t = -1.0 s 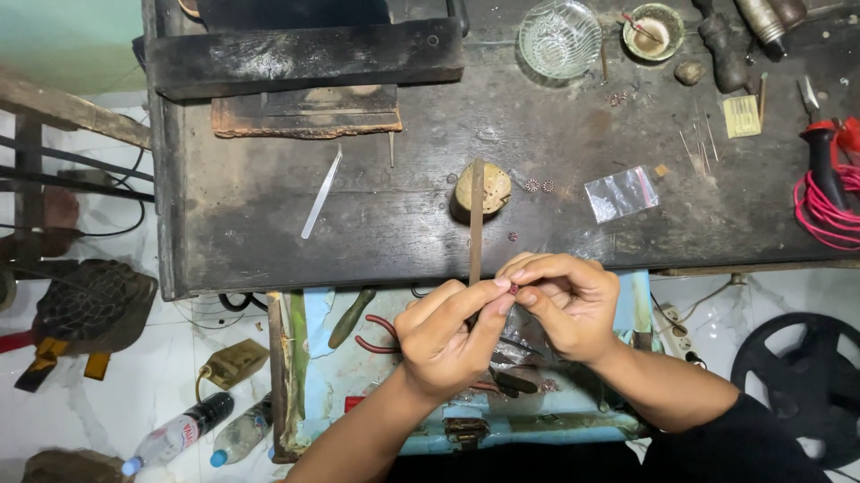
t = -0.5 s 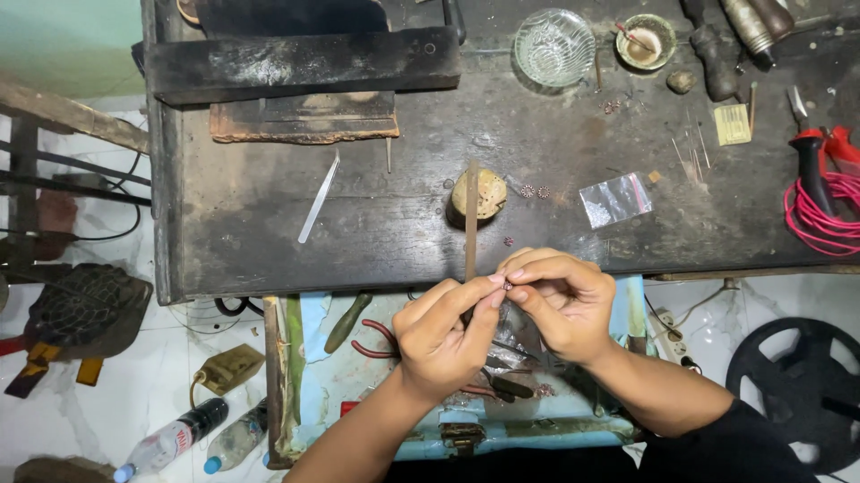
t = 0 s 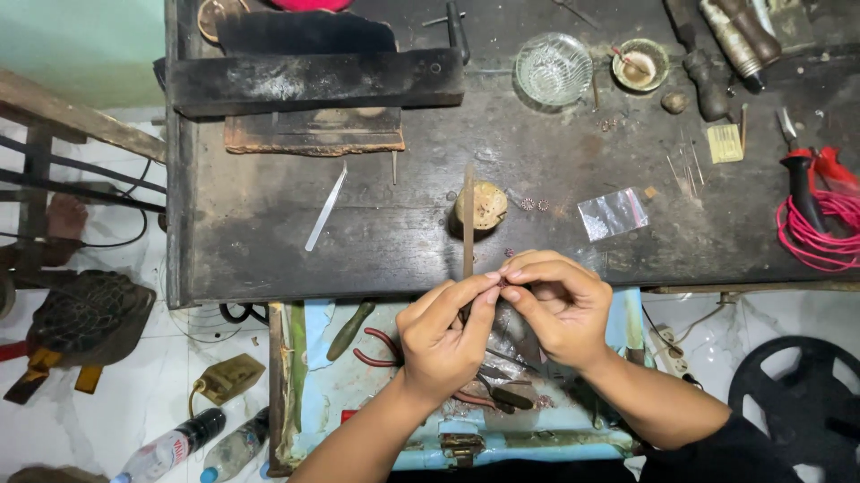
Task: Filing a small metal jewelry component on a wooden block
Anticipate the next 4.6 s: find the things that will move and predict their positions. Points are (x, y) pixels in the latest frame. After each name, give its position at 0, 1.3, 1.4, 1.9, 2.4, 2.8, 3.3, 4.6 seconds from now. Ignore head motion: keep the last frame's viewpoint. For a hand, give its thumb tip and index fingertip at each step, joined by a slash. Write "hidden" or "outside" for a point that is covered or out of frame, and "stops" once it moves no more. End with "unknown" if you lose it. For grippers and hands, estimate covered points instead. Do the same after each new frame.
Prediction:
flat metal hand file: (468, 246) (461, 247) (464, 270) (467, 277) (472, 257) (490, 222) (492, 220) (482, 277)
small metal jewelry component: (503, 280) (499, 223) stops
left hand: (492, 286)/(500, 279) (465, 298)/(458, 250) (465, 312)/(464, 271) (466, 311)/(465, 271) (472, 288)/(472, 250) (486, 248)/(489, 216) (487, 245)/(488, 211) (481, 309)/(484, 272)
right hand: (505, 288)/(514, 282) (501, 224)/(506, 226) (499, 225)/(505, 226) (513, 221)/(510, 229) (510, 216)/(505, 229) stops

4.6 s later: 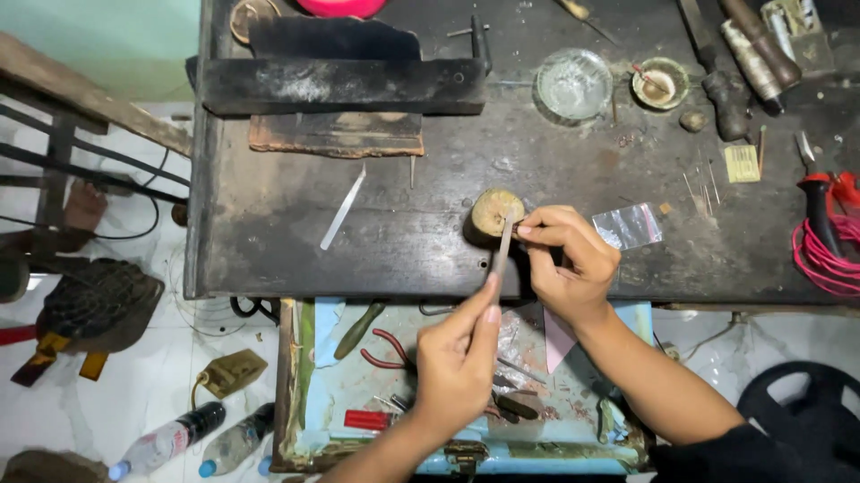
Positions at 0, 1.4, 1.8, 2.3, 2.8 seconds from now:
flat metal hand file: (496, 283) (492, 241) (507, 223) stops
left hand: (493, 315)/(498, 278) (491, 270)/(493, 233) (503, 249)/(506, 217) stops

